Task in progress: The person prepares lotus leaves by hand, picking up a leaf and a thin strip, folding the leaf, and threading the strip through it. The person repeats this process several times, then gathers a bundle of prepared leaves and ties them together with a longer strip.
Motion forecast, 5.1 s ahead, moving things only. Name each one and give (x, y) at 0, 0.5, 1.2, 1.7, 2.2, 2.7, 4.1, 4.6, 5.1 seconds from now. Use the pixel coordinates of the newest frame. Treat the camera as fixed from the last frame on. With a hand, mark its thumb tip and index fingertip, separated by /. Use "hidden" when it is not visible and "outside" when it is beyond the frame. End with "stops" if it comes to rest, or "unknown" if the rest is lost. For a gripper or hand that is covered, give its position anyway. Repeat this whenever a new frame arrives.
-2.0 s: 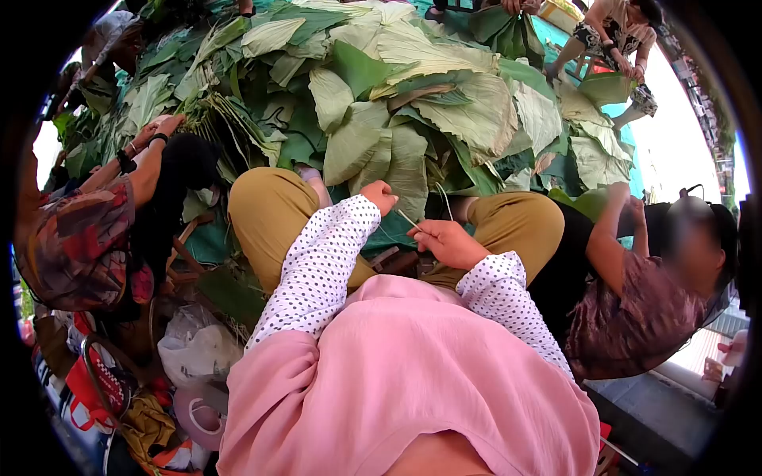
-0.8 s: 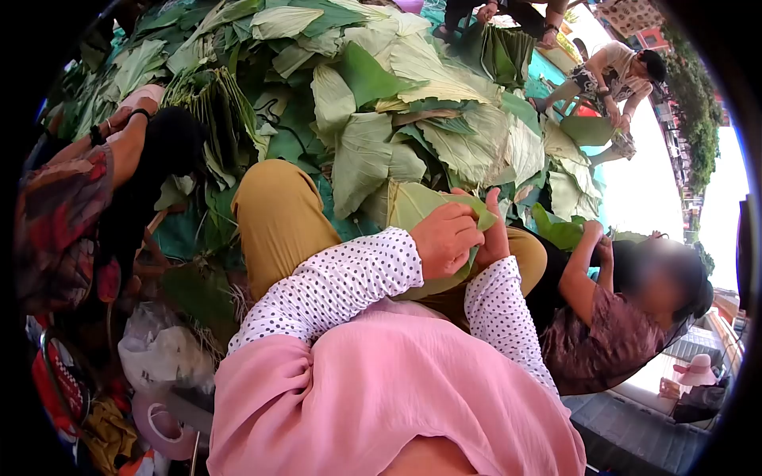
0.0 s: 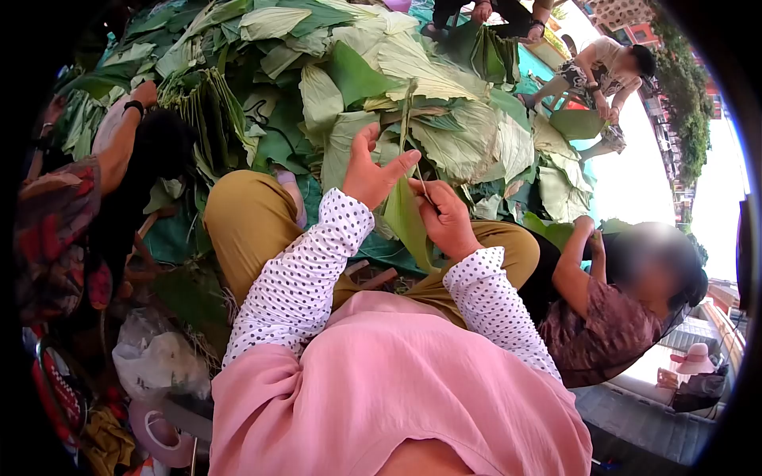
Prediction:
thin white threading strip: (423, 187) (425, 172) (409, 175) (409, 175) (405, 175) (404, 176) (403, 164) (408, 168) (404, 173)
folded lotus leaf with a dry brown tip: (405, 208) (388, 204) (389, 210) (388, 210) (390, 212) (390, 212) (394, 211) (363, 179) (375, 225)
left hand: (409, 152)/(377, 131) (372, 152)/(378, 133) (387, 161)/(392, 144) (390, 162)/(394, 146) (397, 164)/(399, 149) (399, 167)/(398, 151) (392, 156)/(395, 154) (357, 124)/(360, 124) (372, 122)/(381, 125)
right hand: (422, 199)/(414, 181) (426, 186)/(419, 179) (415, 181)/(406, 181) (416, 183)/(406, 186) (413, 180)/(403, 185) (411, 179)/(402, 188) (411, 170)/(404, 182) (439, 205)/(441, 199) (437, 203)/(435, 194)

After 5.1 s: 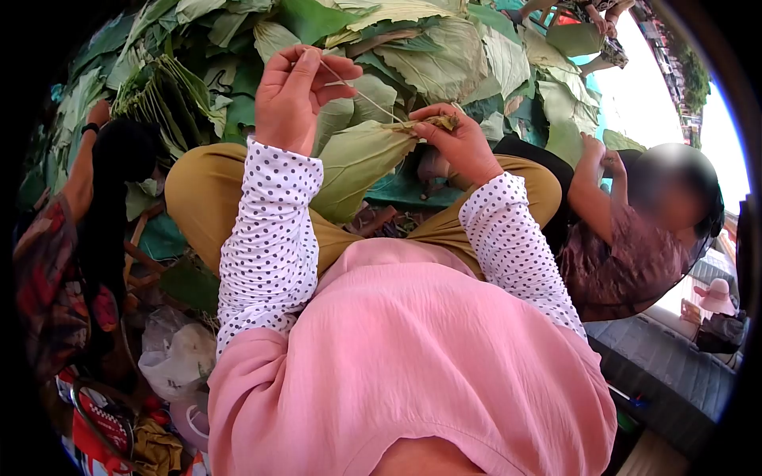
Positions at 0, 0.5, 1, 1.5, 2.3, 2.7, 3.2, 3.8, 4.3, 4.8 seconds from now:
thin white threading strip: (363, 96) (337, 86) (347, 106) (380, 93) (428, 25) (414, 13) (454, 7) (451, 20) (423, 42) (428, 50)
folded lotus leaf with a dry brown tip: (361, 163) (405, 194) (426, 183) (417, 178) stops
folded lotus leaf, bright green inside: (336, 117) (336, 117) (336, 117) (336, 117) (315, 82) (359, 20) (435, 67) (457, 59) (453, 70) (446, 88)
left hand: (309, 50)/(322, 49) (172, 68)/(189, 51) (241, 54)/(255, 46) (359, 83)/(358, 79) (284, 70)/(282, 74) (273, 14)/outside (258, 52)/(230, 24) (363, 16)/(356, 3) (397, 40)/(391, 27) (407, 42)/(404, 28)
right hand: (419, 125)/(416, 116) (438, 162)/(439, 157) (450, 132)/(463, 110) (409, 98)/(403, 100) (444, 33)/(441, 34) (428, 28)/(414, 33) (470, 24)/(456, 29) (469, 32)/(465, 37) (442, 53)/(434, 54) (440, 57)/(433, 59)

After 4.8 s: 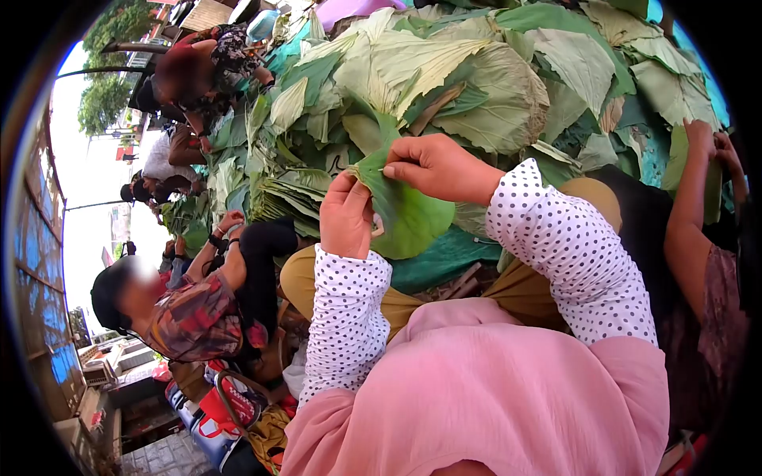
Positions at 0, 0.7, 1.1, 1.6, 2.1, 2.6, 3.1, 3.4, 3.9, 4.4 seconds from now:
thin white threading strip: (381, 169) (346, 203) (334, 232) (394, 239) (407, 270) (398, 197) (388, 190) (402, 134) (388, 180) (389, 193)
folded lotus leaf, bright green inside: (405, 202) (430, 231) (458, 218) (460, 231) stops
pale folded lotus leaf, dark green inside: (438, 188) (438, 188) (438, 188) (438, 188) (441, 171) (396, 155) (350, 177) (370, 157) (373, 162) (392, 169)
left hand: (360, 173)/(357, 157) (233, 225)/(248, 209) (225, 263)/(237, 249) (374, 197)/(382, 196) (430, 184)/(414, 170) (358, 148)/(355, 154) (297, 163)/(313, 147) (304, 194)/(362, 162) (362, 198)/(352, 178) (377, 200)/(368, 184)
right hand: (392, 171)/(397, 168) (463, 201)/(455, 199) (481, 183)/(472, 181) (413, 239)/(421, 245) (429, 261)/(438, 258) (415, 199)/(420, 208) (403, 189)/(398, 204) (412, 145)/(402, 156) (405, 177)/(408, 180) (405, 192)/(418, 192)

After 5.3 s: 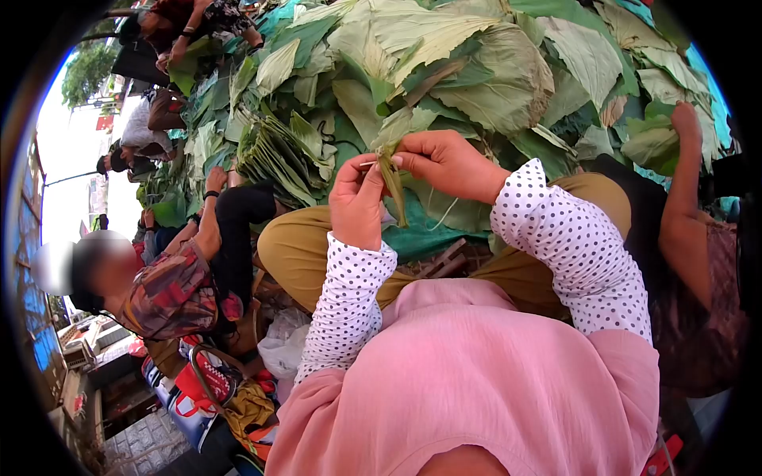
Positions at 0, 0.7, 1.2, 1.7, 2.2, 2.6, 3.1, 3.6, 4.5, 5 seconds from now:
thin white threading strip: (379, 162) (352, 190) (370, 179) (383, 115) (373, 112) (365, 162) (376, 153) (363, 154) (368, 152) (372, 149)
pale folded lotus leaf, dark green inside: (396, 155) (423, 217) (430, 225) stops
pale ribbed folded lotus leaf: (397, 132) (397, 132) (397, 132) (404, 148) (396, 154) (377, 151) (379, 136) (384, 152) (337, 141) (358, 86)
left hand: (372, 158)/(378, 156) (285, 192)/(296, 182) (358, 174)/(358, 168) (375, 175)/(361, 161) (357, 160)/(351, 158) (338, 157)/(336, 151) (344, 162)/(332, 146) (334, 158)/(332, 145) (351, 164)/(340, 146) (347, 166)/(345, 139)
right hand: (401, 159)/(398, 159) (447, 179)/(441, 172) (399, 190)/(377, 182) (398, 118)/(385, 125) (387, 118)/(373, 119) (381, 162)/(379, 166) (379, 155)/(375, 153) (382, 152)/(386, 153) (380, 149)/(382, 153) (386, 139)/(384, 143)

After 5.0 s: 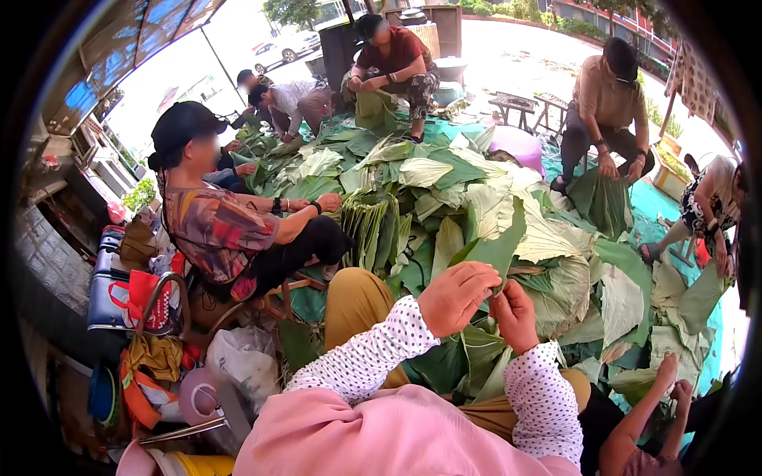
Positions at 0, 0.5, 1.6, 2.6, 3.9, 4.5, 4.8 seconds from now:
thin white threading strip: (479, 289) (486, 289) (489, 288) hidden (401, 330) (478, 373) (472, 374)
pale ribbed folded lotus leaf: (497, 250) (485, 294) (489, 299) (478, 330) (460, 344) (477, 355) (484, 363)
left hand: (483, 288)/(495, 276) (478, 291)/(490, 280) (474, 284)/(478, 266) (472, 295)/(475, 292) (377, 301)/(391, 302) (488, 338)/(493, 320) (491, 368)/(491, 360)
right hand: (494, 289)/(491, 290) (489, 293)/(487, 295) (496, 292)/(491, 294) (487, 307)/(484, 303) (465, 346)/(460, 337) (504, 377)/(491, 377) (515, 423)/(492, 414)

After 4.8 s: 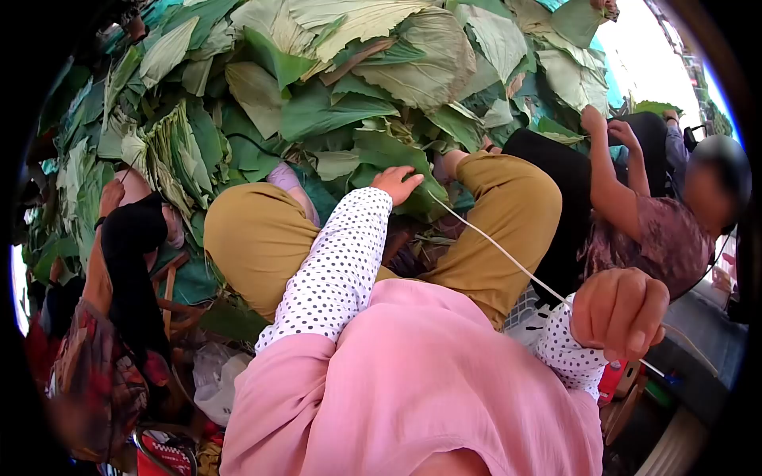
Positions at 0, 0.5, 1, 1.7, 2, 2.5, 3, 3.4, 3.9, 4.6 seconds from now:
thin white threading strip: (524, 269) (544, 251) (524, 174) (529, 176) (522, 173) (429, 125) (422, 114) (433, 146) (415, 119) (539, 187)
pale ribbed folded lotus leaf: (405, 173) (423, 185) (406, 183) (406, 183) (406, 183) (406, 183) (406, 183) (406, 183) hidden hidden
yellow-green folded lotus leaf: (327, 114) (327, 114) (327, 114) (326, 122) (316, 103) (409, 120) (416, 133) (414, 171) (377, 197) (463, 180)
left hand: (421, 174)/(408, 163) (424, 197)/(410, 179) (397, 139)/(365, 98) (299, 91)/(290, 78) (265, 49)/(255, 48) (353, 64)/(360, 53) (403, 95)/(409, 59) (413, 101)/(418, 96) (323, 57)/(356, 56) (413, 83)/(406, 87)
right hand: (661, 341)/(636, 348) (667, 270)/(648, 260) (564, 141)/(545, 134) (557, 131)/(543, 126) (544, 124)/(526, 122) (458, 118)/(434, 121) (441, 110)/(422, 123) (468, 124)/(486, 94) (462, 168)/(457, 157) (570, 190)/(551, 196)

